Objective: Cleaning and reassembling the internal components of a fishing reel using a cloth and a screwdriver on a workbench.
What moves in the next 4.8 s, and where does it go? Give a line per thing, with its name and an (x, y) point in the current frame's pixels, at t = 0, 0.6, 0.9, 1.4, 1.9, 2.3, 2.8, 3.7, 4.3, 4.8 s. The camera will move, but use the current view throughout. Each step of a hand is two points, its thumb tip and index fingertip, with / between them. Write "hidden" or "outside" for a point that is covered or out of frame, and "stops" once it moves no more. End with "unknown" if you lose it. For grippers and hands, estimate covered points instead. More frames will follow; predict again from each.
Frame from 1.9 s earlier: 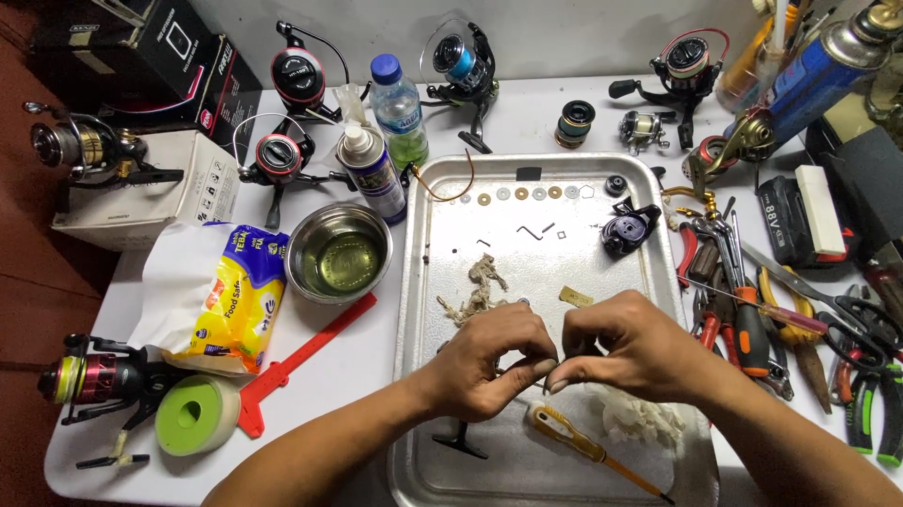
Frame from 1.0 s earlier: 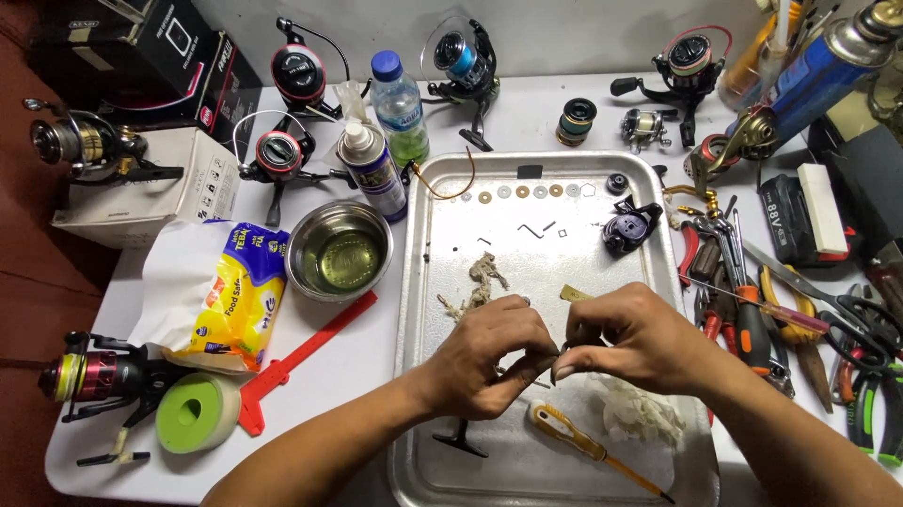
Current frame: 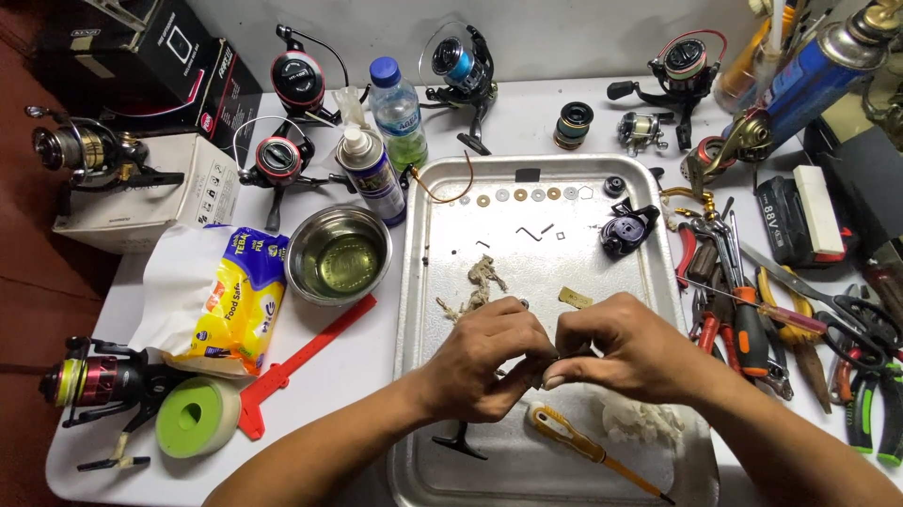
dark sandpaper strip: hidden (555, 366) (559, 366) (559, 366) (559, 367) (554, 368) (565, 386) (566, 330) (546, 377) (537, 379)
left hand: (546, 363)/(545, 364) (548, 357)/(547, 361) (549, 359)/(550, 361) (548, 360)/(549, 363) (549, 365)/(550, 367) (551, 369)/(553, 366) (547, 361)/(544, 365) (537, 350)/(542, 359) (535, 342)/(538, 356) (518, 377)/(544, 377)
right hand: (544, 384)/(580, 365) (551, 376)/(582, 365) (553, 376)/(588, 360) (552, 377)/(591, 364) (555, 380)/(594, 364) (547, 386)/(580, 375) (569, 399)/(581, 384) (584, 335)/(585, 326) (564, 390)/(578, 379) (553, 396)/(576, 373)

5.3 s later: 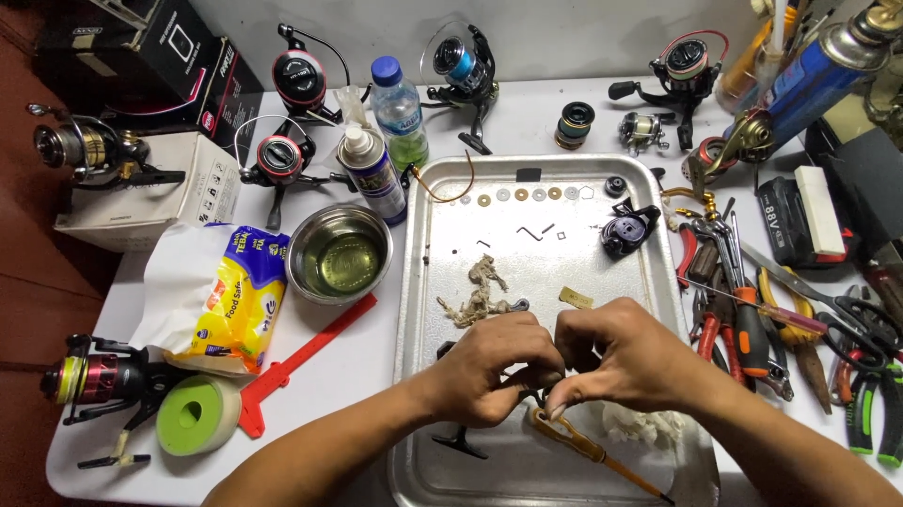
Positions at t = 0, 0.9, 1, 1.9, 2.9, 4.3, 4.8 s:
dark sandpaper strip: (540, 394) (549, 348) (545, 350) (533, 388) (540, 389) (540, 402) (540, 404)
left hand: (513, 389)/(542, 381) (543, 349)/(544, 350) (541, 347)/(540, 350) (526, 379)/(548, 371) (532, 374)/(548, 376) (541, 384)/(552, 388) (548, 382)/(550, 388)
right hand: (551, 413)/(576, 374) (536, 364)/(559, 334) (537, 362)/(556, 338) (554, 398)/(573, 359) (556, 401)/(579, 361) (560, 400)/(591, 358) (560, 397)/(591, 357)

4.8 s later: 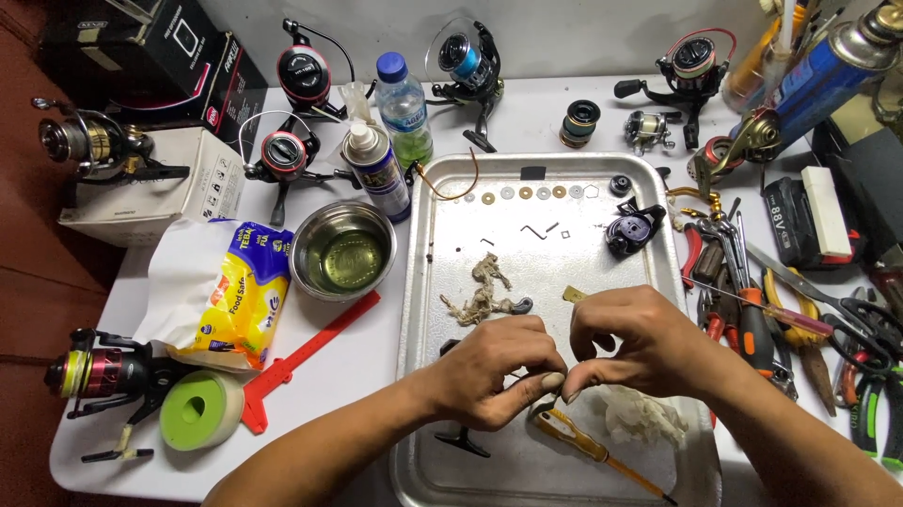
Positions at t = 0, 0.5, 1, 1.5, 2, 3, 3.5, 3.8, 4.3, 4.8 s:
dark sandpaper strip: (545, 403) (546, 399) (547, 398) (538, 380) (536, 342) (535, 375) (541, 376) stops
left hand: (553, 380)/(555, 386) (556, 379)/(552, 385) (557, 381)/(553, 386) (550, 362)/(550, 371) (550, 334)/(551, 349) (546, 359)/(551, 370) stops
right hand: (564, 395)/(596, 356) (561, 405)/(594, 358) (561, 402)/(596, 358) (555, 386)/(583, 357) (556, 341)/(558, 345) (561, 373)/(572, 341) stops

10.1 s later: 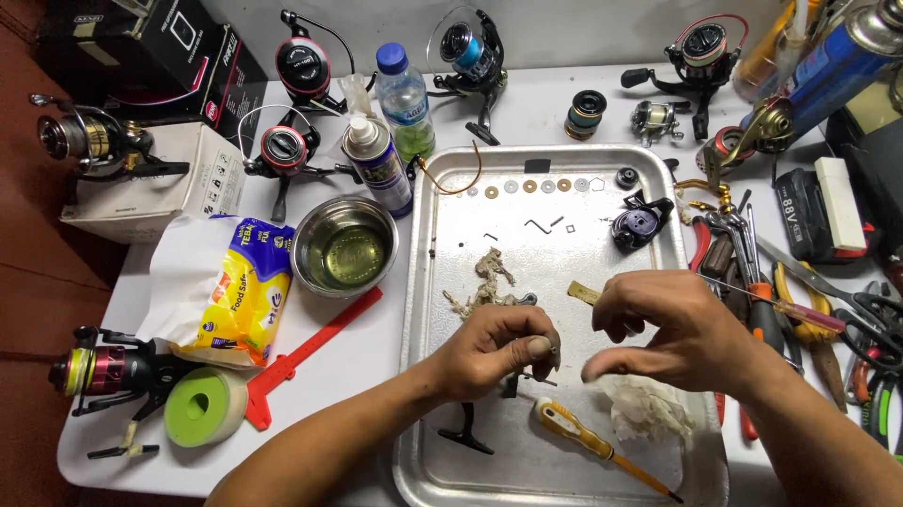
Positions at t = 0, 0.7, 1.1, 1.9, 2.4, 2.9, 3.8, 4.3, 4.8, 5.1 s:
small metal reel part: (553, 351) (542, 347) hidden hidden hidden hidden hidden (456, 279) hidden hidden
crumpled white tissue: (646, 408) (647, 432) (579, 389) (543, 365) (643, 364) (627, 357) (632, 363) (646, 398) hidden hidden
left hand: (548, 345)/(552, 358) (537, 347)/(540, 361) (548, 349)/(555, 361) (526, 332)/(537, 343) (498, 346)/(501, 355) (331, 243)/(332, 248) (338, 247)/(334, 241) (444, 277)/(453, 279) (331, 224)/(328, 223) (324, 244)/(326, 240)
right hand: (585, 387)/(602, 335) (624, 409)/(644, 406) (566, 366)/(572, 355) (558, 375)/(537, 333) (629, 354)/(643, 351) (617, 349)/(635, 344) (622, 368)/(630, 349) (542, 322)/(538, 286) (375, 250)/(370, 244) (363, 244)/(373, 242)

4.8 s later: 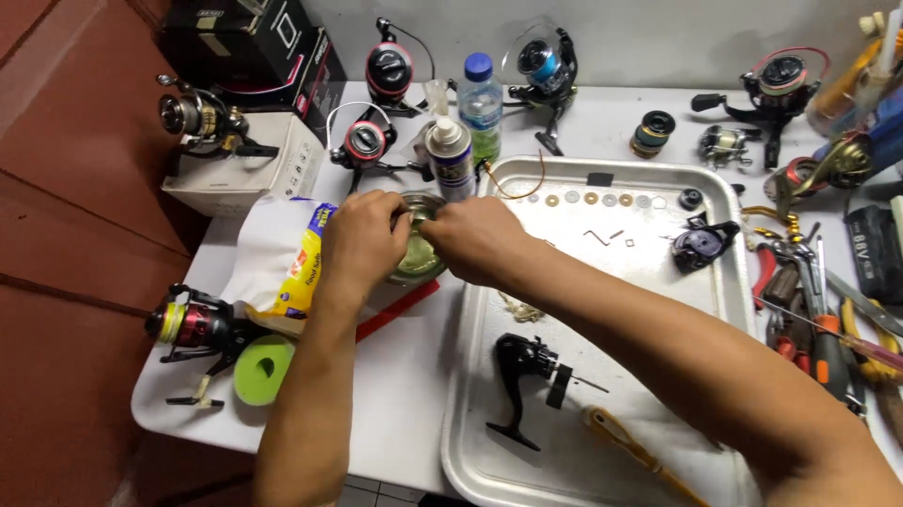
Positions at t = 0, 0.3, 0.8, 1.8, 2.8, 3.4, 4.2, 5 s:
small metal reel part: hidden hidden hidden hidden hidden hidden (428, 221) (679, 396)
left hand: (407, 215)/(403, 215) (394, 234)/(395, 231) (392, 233)/(397, 236) (402, 234)/(400, 235) (402, 239)/(402, 238) (396, 242)/(400, 239) (421, 223)/(430, 234) (673, 388)/(675, 396)
right hand: (444, 244)/(440, 238) (424, 240)/(434, 239) (417, 236)/(428, 239) (434, 235)/(444, 244) (435, 230)/(446, 240) (434, 238)/(445, 245) (425, 218)/(435, 222) (695, 422)/(699, 369)

